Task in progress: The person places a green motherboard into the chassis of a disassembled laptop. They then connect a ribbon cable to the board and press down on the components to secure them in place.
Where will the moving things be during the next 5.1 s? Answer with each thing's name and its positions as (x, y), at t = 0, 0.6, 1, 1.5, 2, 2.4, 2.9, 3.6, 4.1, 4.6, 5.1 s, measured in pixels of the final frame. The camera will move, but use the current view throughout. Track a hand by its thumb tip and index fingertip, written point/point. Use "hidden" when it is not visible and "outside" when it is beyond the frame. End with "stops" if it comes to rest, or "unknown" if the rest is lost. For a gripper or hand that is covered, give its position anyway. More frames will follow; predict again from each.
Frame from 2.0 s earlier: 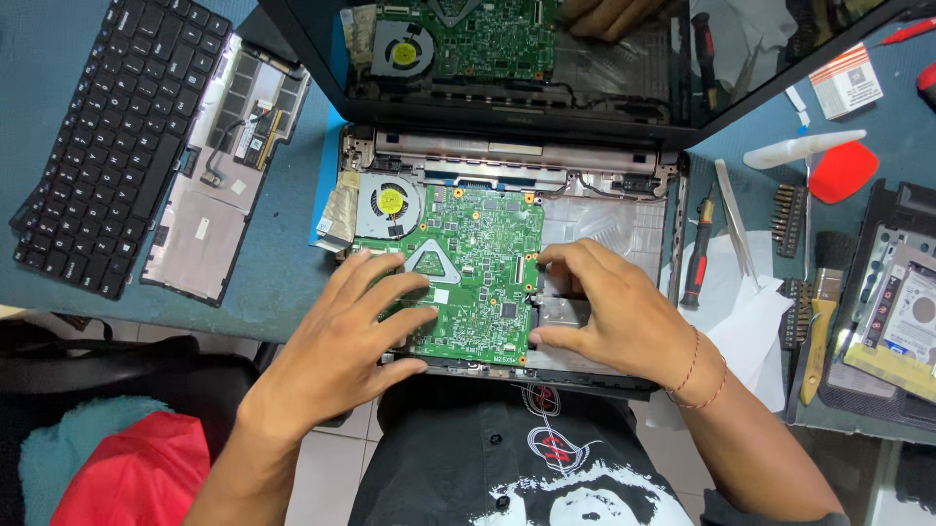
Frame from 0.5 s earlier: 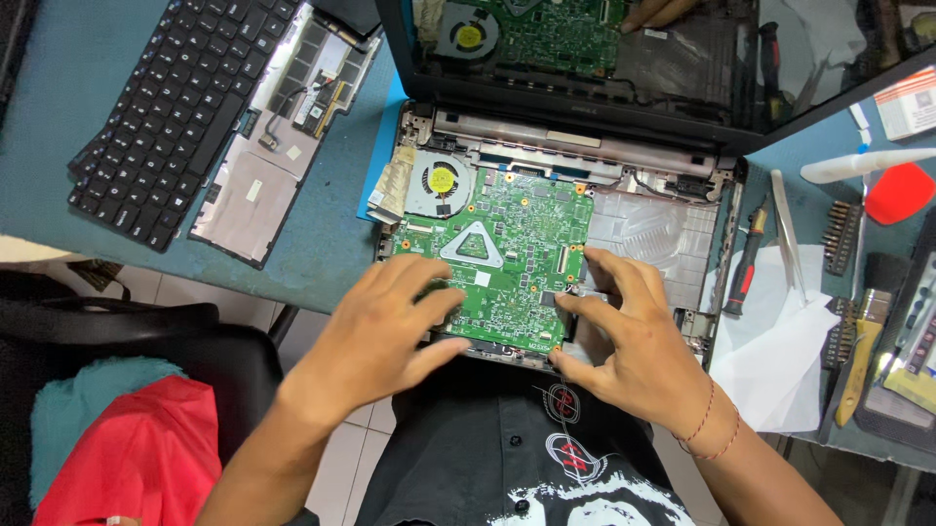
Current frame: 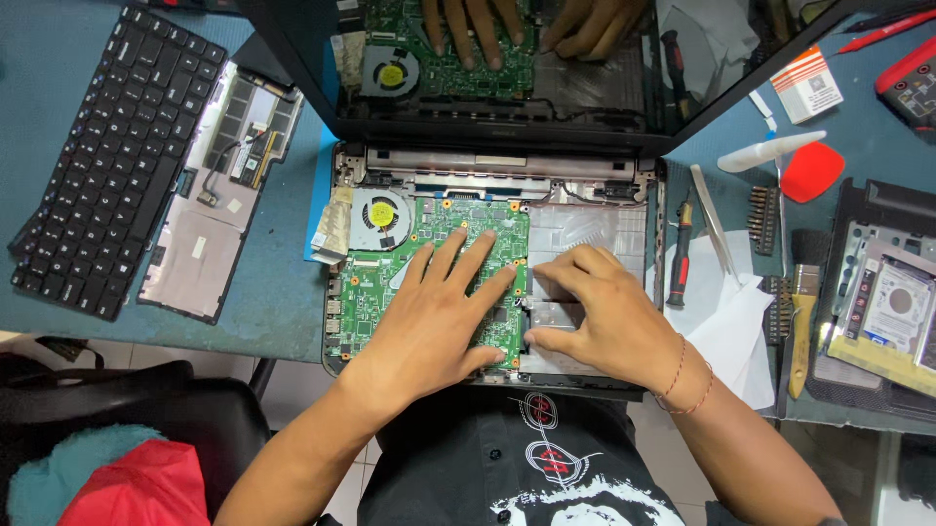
left hand: (499, 359)/(508, 269) (498, 358)/(512, 269) (500, 369)/(515, 270) (502, 367)/(515, 268) (525, 290)/(525, 222) (563, 252)/(558, 183) (556, 236)/(553, 186) (545, 255)/(550, 202) (522, 288)/(517, 261) (517, 299)/(525, 270) (518, 306)/(523, 272)
right hand: (529, 339)/(535, 274) (538, 303)/(537, 269) (537, 291)/(534, 274) (535, 283)/(530, 241) (643, 199)/(645, 197) (639, 216)/(632, 207) (637, 216)/(630, 210) (639, 206)/(627, 198) (647, 240)/(660, 240) (663, 257)/(676, 250) (655, 254)/(665, 236)

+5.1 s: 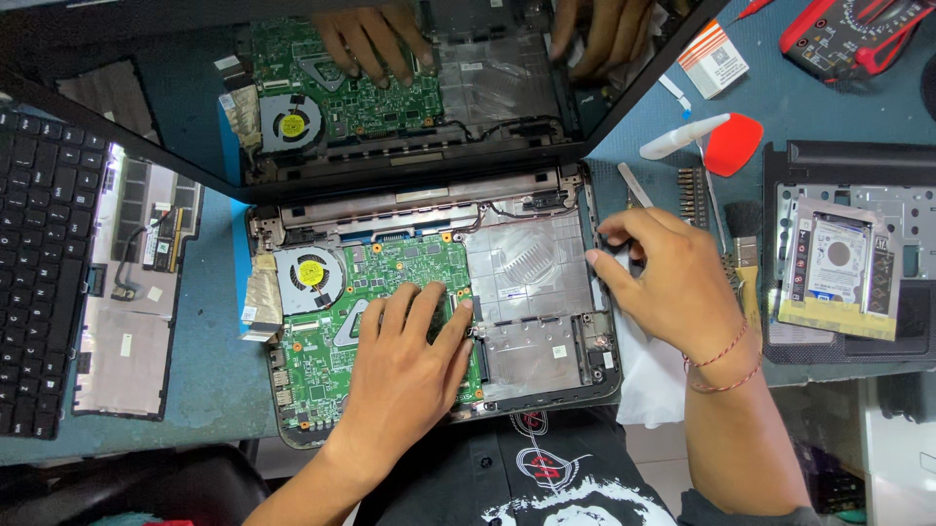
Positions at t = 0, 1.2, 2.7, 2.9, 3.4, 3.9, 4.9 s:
green motherboard with fan: (380, 321) (379, 326) (368, 338) (374, 332) (370, 333) stops
left hand: (467, 340)/(466, 305) (324, 350)/(274, 291) (279, 366)/(242, 291) (229, 373)/(227, 291) (201, 383)/(228, 292) (261, 380)/(231, 291) (273, 356)/(237, 281)
right hand: (595, 258)/(602, 238) (536, 252)/(562, 211) (463, 337)/(445, 276) stops

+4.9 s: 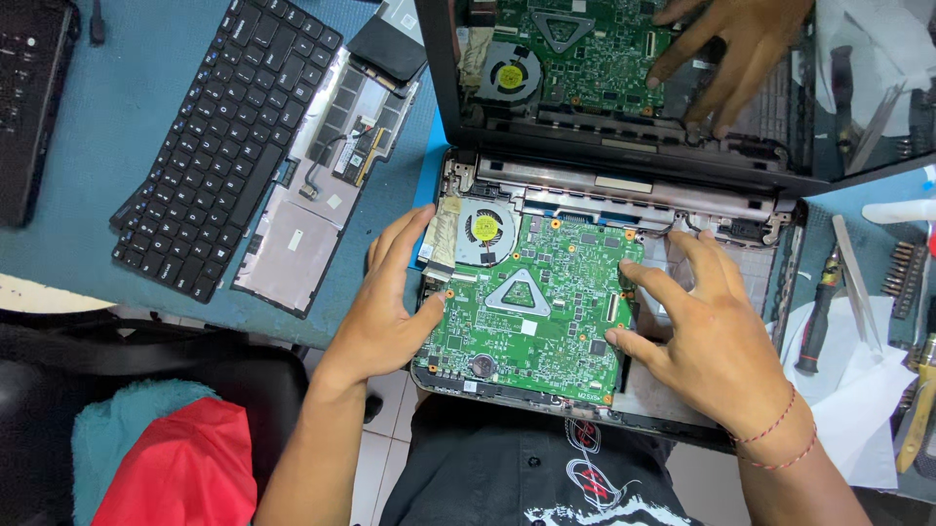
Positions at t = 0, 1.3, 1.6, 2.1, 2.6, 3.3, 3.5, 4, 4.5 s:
beige taped ribbon cable: (440, 240) (454, 225) (453, 236) (452, 234) (451, 236) (459, 238) stops
left hand: (436, 294)/(430, 212) (440, 236)/(444, 231) (441, 264)/(450, 261) (441, 270)/(450, 257) (441, 277)/(450, 265) (449, 293)/(467, 251) (463, 292)/(469, 235) (456, 276)/(467, 225) (452, 289)/(461, 231)

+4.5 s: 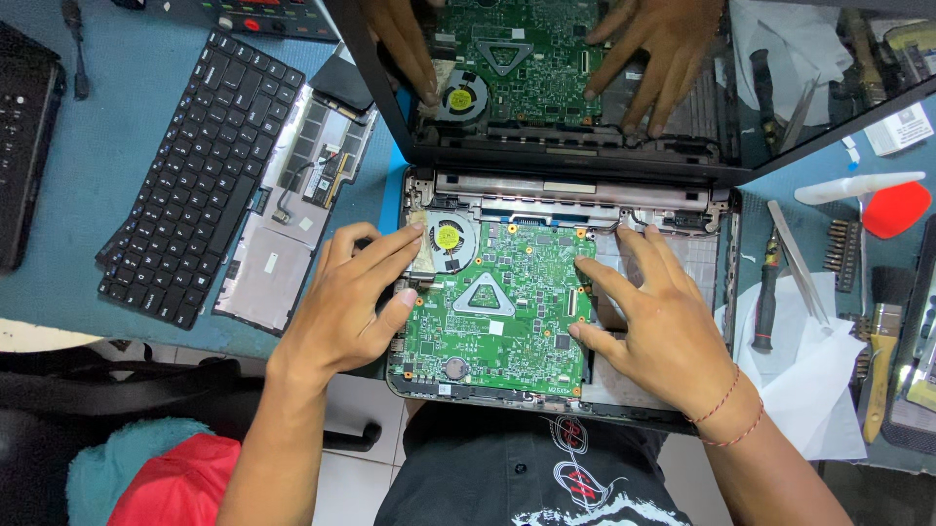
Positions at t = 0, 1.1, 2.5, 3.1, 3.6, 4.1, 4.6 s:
left hand: (412, 292)/(421, 240) (410, 283)/(415, 273) (404, 274)/(411, 265) (402, 274)/(418, 257) (401, 282)/(423, 254) (551, 374)/(554, 348) (545, 379)/(555, 344)
right hand: (576, 331)/(579, 266) (576, 331)/(580, 266) (577, 332)/(581, 266) (577, 331)/(579, 267) (606, 311)/(602, 267) (596, 315)/(599, 266) (596, 315)/(601, 262)

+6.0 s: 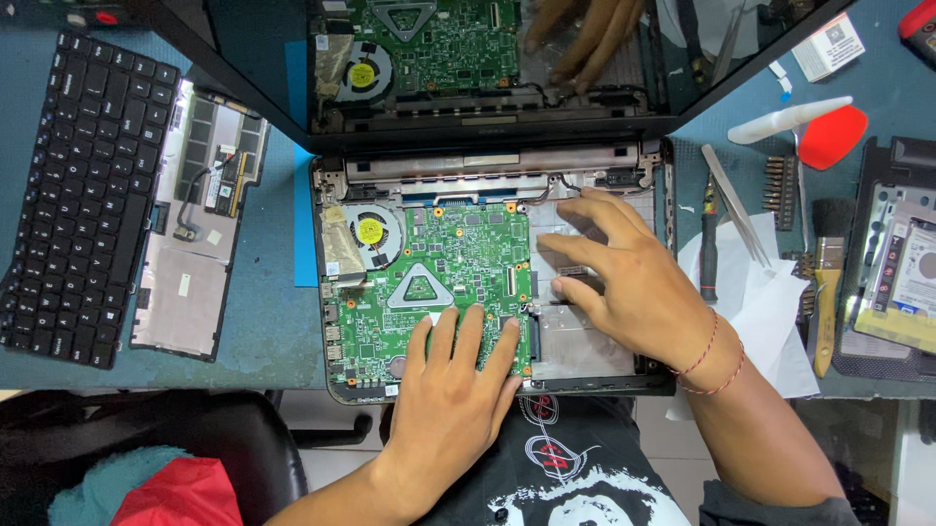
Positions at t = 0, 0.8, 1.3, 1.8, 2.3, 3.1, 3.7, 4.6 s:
left hand: (516, 376)/(512, 323) (516, 375)/(517, 324) (522, 374)/(518, 324) (343, 318)/(334, 322) (334, 299)/(322, 296) (317, 292)/(324, 289) (316, 275)/(330, 272) (299, 256)/(312, 250)
right hand: (553, 281)/(542, 242) (553, 324)/(537, 275) (562, 319)/(557, 271) (627, 226)/(624, 222) (364, 289)/(351, 267) (356, 277)/(357, 275) (354, 273)/(352, 277) (348, 240)/(347, 248)

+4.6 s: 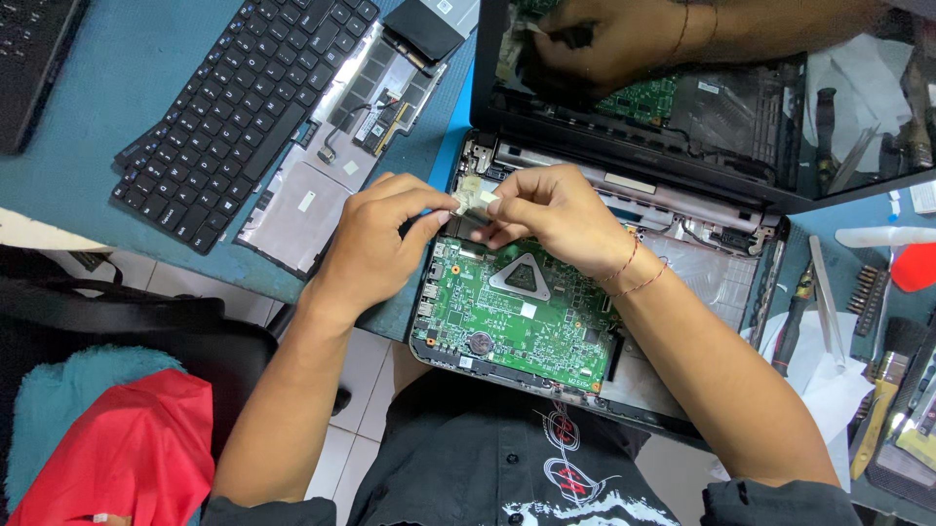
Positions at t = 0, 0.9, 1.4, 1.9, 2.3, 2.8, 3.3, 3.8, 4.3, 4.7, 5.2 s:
left hand: (443, 210)/(457, 208) (456, 225)/(469, 215) (460, 217)/(470, 211) (445, 228)/(455, 226) (466, 274)/(474, 254) (446, 235)/(459, 228) (465, 227)/(470, 210) stops
right hand: (486, 211)/(479, 218) (476, 243)/(477, 246) (484, 240)/(481, 243) (481, 242)/(482, 243) (488, 239)/(489, 242) (483, 242)/(481, 243) (482, 245)/(480, 245) (482, 245)/(480, 247) (481, 244)/(481, 248) (480, 250)/(481, 252) (495, 235)/(488, 234)

